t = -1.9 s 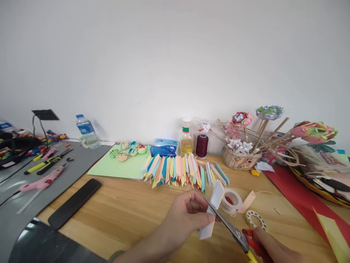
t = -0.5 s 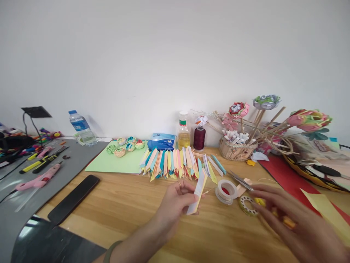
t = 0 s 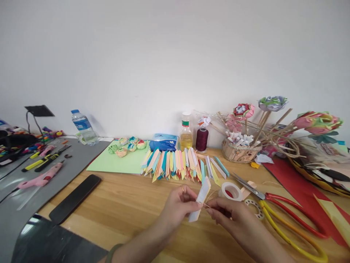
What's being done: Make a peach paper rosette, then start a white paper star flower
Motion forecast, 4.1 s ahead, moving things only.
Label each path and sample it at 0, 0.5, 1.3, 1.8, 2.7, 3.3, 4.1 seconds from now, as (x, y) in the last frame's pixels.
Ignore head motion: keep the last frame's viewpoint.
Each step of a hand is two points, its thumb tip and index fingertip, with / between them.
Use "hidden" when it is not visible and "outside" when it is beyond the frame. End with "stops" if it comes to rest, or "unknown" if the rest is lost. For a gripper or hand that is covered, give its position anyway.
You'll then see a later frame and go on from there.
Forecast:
bundle of folded white paper strips: (200, 200) (190, 190) (204, 208) (209, 238) (200, 242) (198, 236) (198, 235)
left hand: (205, 204)/(195, 201) (191, 188)/(184, 188) (211, 211)/(199, 210) (201, 219)/(207, 230) (197, 229)/(202, 233) (192, 228)/(194, 233) (184, 230)/(187, 242)
right hand: (208, 208)/(207, 218) (226, 211)/(222, 220) (213, 214)/(206, 215) (213, 230)/(203, 231) (203, 229)/(205, 237) (205, 230)/(200, 236) (201, 223)/(205, 234)

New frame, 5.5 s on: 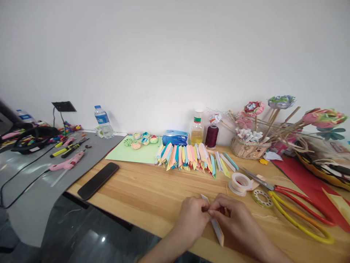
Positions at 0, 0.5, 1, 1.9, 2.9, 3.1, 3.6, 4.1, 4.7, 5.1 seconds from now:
bundle of folded white paper strips: (213, 218) (214, 220) (214, 221) (217, 230) (211, 224) (207, 225) (208, 229) (208, 230) (208, 230) (206, 224)
left hand: (212, 212)/(215, 219) (212, 215)/(216, 217) (211, 216)/(215, 219) (208, 218)/(214, 219) (208, 217)/(211, 223) (204, 221)/(209, 231) (208, 226)/(209, 233) (206, 224)/(208, 231) (206, 224)/(208, 229) (203, 218)/(206, 225)
right hand: (214, 209)/(214, 217) (219, 212)/(217, 221) (222, 216)/(215, 214) (221, 226)/(220, 227) (216, 214)/(211, 220) (212, 218)/(207, 220) (219, 218)/(215, 222) (211, 219)/(206, 228) (214, 220)/(210, 227) (214, 222)/(213, 229)

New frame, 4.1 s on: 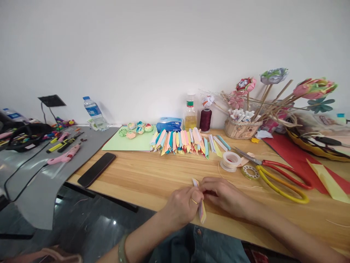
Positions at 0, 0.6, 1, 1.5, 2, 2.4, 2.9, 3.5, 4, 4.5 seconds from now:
bundle of folded white paper strips: (200, 201) (200, 201) (199, 196) (199, 196) (197, 193) (198, 192) (199, 195) (198, 194) (200, 195) (201, 198)
left hand: (198, 197)/(200, 202) (198, 196)/(200, 201) (196, 192)/(198, 197) (190, 190)/(195, 195) (189, 191)/(192, 196) (189, 191)/(191, 195) (190, 190)/(192, 195) (189, 191)/(193, 197) (196, 188)/(199, 193) (200, 194)/(200, 190)
right hand: (203, 192)/(199, 200) (206, 193)/(202, 199) (206, 194)/(205, 200) (211, 197)/(201, 200) (206, 197)/(203, 201) (209, 197)/(203, 199) (206, 197)/(203, 203) (210, 197)/(203, 200) (214, 197)/(205, 202) (213, 194)/(209, 199)

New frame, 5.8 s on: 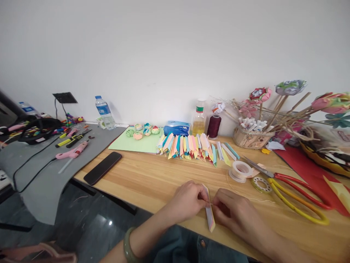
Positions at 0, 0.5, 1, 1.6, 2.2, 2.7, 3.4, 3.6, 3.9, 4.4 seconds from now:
bundle of folded white paper strips: (209, 207) (210, 211) (207, 211) (205, 209) (203, 209) (205, 209) (197, 197) (203, 201) (211, 185) (223, 167)
left hand: (209, 204)/(209, 205) (206, 206)/(207, 204) (201, 203)/(205, 206) (200, 203)/(203, 209) (201, 203)/(204, 212) (196, 202)/(201, 208) (207, 214)/(200, 201) (198, 202)/(199, 198) (208, 186)/(212, 179) (225, 173)/(220, 167)
right hand: (216, 205)/(217, 212) (215, 197)/(209, 200) (210, 200)/(204, 207) (212, 202)/(208, 206) (207, 198)/(203, 205) (216, 204)/(212, 208) (232, 207)/(216, 200) (214, 201)/(201, 189) (218, 187)/(212, 183) (223, 158)/(223, 165)

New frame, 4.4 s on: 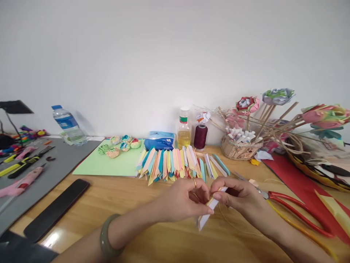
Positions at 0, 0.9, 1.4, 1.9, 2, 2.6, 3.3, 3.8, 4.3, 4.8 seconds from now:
bundle of folded white paper strips: (212, 205) (212, 206) (213, 196) (210, 191) (208, 189) (210, 195) (208, 193) (209, 193) (207, 190) (206, 194)
left hand: (215, 215)/(209, 204) (210, 197)/(212, 204) (222, 212)/(217, 198) (219, 200)/(209, 189) (217, 197)/(206, 187) (217, 202)/(211, 193) (215, 197)/(210, 192) (213, 196)/(211, 191) (210, 196)/(204, 172) (214, 192)/(211, 179)
right hand: (211, 193)/(212, 200) (209, 186)/(210, 191) (220, 178)/(213, 179) (214, 205)/(217, 168) (211, 207)/(212, 171) (219, 199)/(213, 185) (216, 192)/(210, 189) (216, 196)/(211, 190) (218, 198)/(210, 183) (215, 191)/(211, 193)

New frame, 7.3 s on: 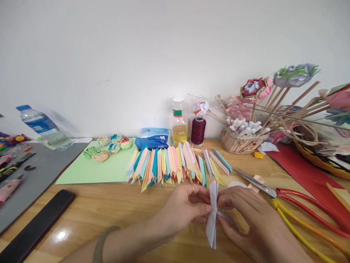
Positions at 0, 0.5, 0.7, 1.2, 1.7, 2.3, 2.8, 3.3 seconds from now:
bundle of folded white paper strips: (214, 212) (212, 206) (210, 205) (208, 209) (212, 208) (210, 213) (213, 207) (212, 208)
left hand: (223, 210)/(218, 201) (220, 217)/(214, 198) (213, 215)/(209, 195) (215, 222)/(209, 190) (220, 228)/(215, 177) (217, 242)/(220, 179) (206, 213)/(214, 200) (203, 208)/(213, 214)
right hand: (223, 209)/(219, 209) (221, 206)/(215, 203) (222, 207)/(211, 196) (227, 212)/(216, 212) (226, 208)/(217, 213) (221, 207)/(218, 218) (225, 207)/(220, 215) (222, 207)/(215, 214)

